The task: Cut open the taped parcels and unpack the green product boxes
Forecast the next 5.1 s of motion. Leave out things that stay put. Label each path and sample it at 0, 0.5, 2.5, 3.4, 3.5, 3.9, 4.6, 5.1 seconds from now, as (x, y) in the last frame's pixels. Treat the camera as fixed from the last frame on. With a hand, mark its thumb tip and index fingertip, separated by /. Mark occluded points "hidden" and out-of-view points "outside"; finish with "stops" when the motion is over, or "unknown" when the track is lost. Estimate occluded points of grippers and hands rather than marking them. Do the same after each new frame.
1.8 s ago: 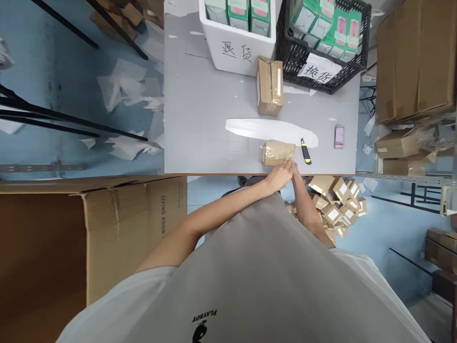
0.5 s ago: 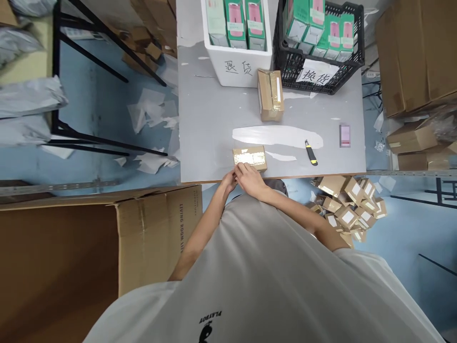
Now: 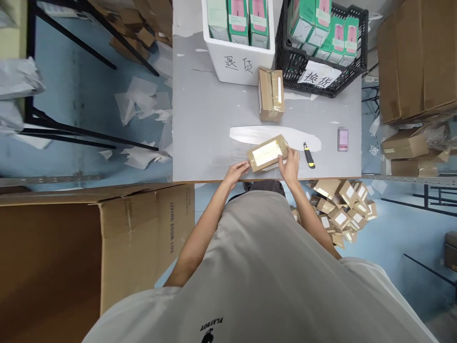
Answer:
small cardboard parcel with white label: (268, 154) (258, 149) (254, 158) (256, 157) (257, 157) (260, 156) (260, 161) (260, 161)
yellow and black utility knife: (308, 155) (308, 155) hidden (279, 151) (281, 153) (286, 160) (266, 157) (250, 160)
left hand: (251, 162)/(249, 163) (242, 160)/(237, 155) (217, 104)/(207, 101) (236, 149)/(235, 149) unknown
right hand: (279, 155)/(283, 146) (275, 163)/(277, 159) (293, 134)/(298, 129) (278, 147)/(278, 151) (281, 148)/(280, 151) (285, 155)/(282, 156) (267, 159)/(268, 157) (257, 163)/(255, 162)

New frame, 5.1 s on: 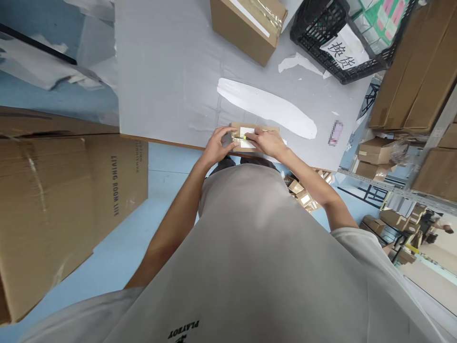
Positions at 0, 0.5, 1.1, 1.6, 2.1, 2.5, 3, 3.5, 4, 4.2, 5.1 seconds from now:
small cardboard parcel with white label: (253, 139) (254, 138) (253, 139) (254, 138) (255, 138) (253, 139) (244, 138) (239, 132) (242, 134) stops
yellow and black utility knife: (246, 137) (245, 137) (249, 137) (246, 133) (268, 138) (284, 142) (273, 141) (267, 120) (250, 146) (238, 147) (229, 148)
left hand: (240, 145)/(236, 131) (239, 143)/(235, 130) (241, 143)/(237, 128) (242, 142)/(236, 127) (239, 140)/(232, 127) (235, 139)/(224, 128) (220, 133)/(204, 128) (225, 137)/(221, 131) (230, 126)/(225, 122) stops

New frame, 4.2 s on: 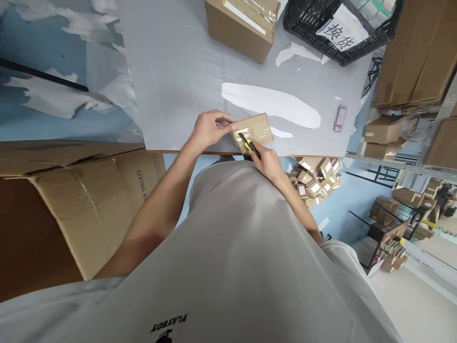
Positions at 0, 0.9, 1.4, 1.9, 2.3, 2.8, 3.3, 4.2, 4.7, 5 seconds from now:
yellow and black utility knife: (250, 145) (242, 147) (246, 154) (280, 134) (274, 136) stops
left hand: (241, 126)/(234, 123) (237, 128)/(234, 124) (237, 128)/(235, 126) (237, 119)/(235, 116) (266, 139)/(269, 131) stops
right hand: (251, 151)/(247, 139) (249, 154)/(244, 149) (253, 160)/(247, 158) (273, 134)/(274, 128) (273, 142)/(272, 132) (273, 143)/(271, 133) (273, 145)/(273, 136) (271, 145)/(272, 130) stops

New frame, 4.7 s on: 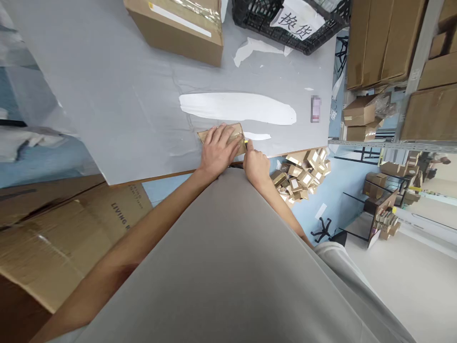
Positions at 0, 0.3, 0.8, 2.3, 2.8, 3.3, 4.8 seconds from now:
small cardboard parcel with white label: (224, 140) (224, 140) (226, 142) (224, 140) (206, 146) (198, 144) (253, 133)
yellow and black utility knife: (246, 143) (247, 144) (250, 146) (256, 132) (243, 136) (229, 140) (262, 131)
left hand: (241, 146)/(243, 135) (239, 145)/(243, 137) (242, 146)/(246, 140) (235, 142)/(231, 133) (211, 148)/(196, 138) (172, 153)/(156, 138) (243, 141)/(232, 129)
right hand: (251, 155)/(249, 141) (249, 155)/(248, 139) (251, 157)/(251, 146) (256, 134)/(251, 137) unknown

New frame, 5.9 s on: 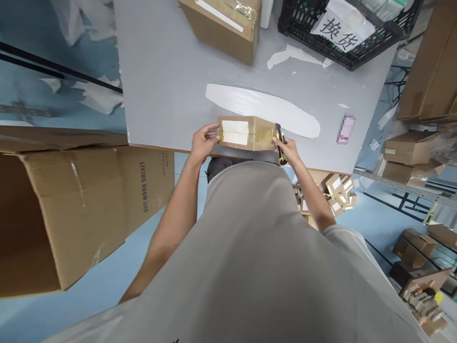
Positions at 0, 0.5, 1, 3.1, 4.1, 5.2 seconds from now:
small cardboard parcel with white label: (246, 134) (263, 128) (263, 132) stops
yellow and black utility knife: (281, 144) (286, 126) (269, 138) hidden (287, 146) (285, 141)
left hand: (222, 136)/(219, 125) (249, 129)/(247, 112) (247, 123)/(245, 119) (268, 135)/(269, 128) (275, 142)/(277, 133) (278, 143)/(278, 131)
right hand: (267, 134)/(275, 144) (273, 127)/(284, 135) (265, 143)/(266, 131) unknown

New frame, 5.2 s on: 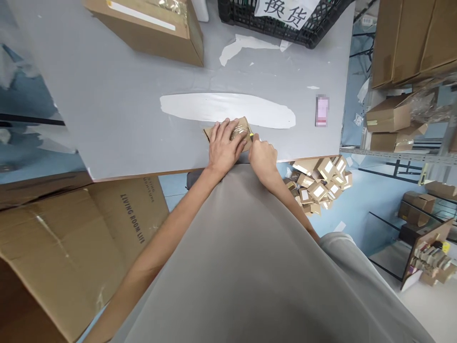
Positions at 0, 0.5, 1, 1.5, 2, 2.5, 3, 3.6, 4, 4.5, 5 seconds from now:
small cardboard parcel with white label: (229, 134) (230, 135) (230, 135) (208, 145) (213, 139) (227, 138) (228, 143) (226, 137) (223, 133) (227, 145) (238, 143)
yellow and black utility knife: (253, 138) (254, 142) (257, 146) (272, 134) (271, 141) (271, 141) (271, 141) (271, 141) (271, 141) (271, 141) hidden
left hand: (250, 142)/(247, 129) (248, 141)/(247, 130) (243, 141)/(244, 133) (194, 158)/(196, 146) (190, 149)/(183, 142) (205, 140)/(200, 143) (216, 156)/(213, 148) (215, 156)/(216, 155) (214, 155)/(216, 155) (219, 145)/(222, 139) (227, 138)/(224, 131)
right hand: (255, 145)/(253, 139) (258, 151)/(256, 146) (260, 149)/(258, 146) (272, 141)/(275, 133) (239, 137)/(237, 136) (251, 141)/(251, 144) (248, 142)/(247, 129) (245, 114)/(242, 107) (242, 117)/(238, 115) (239, 140)/(230, 131) (255, 141)/(252, 131)

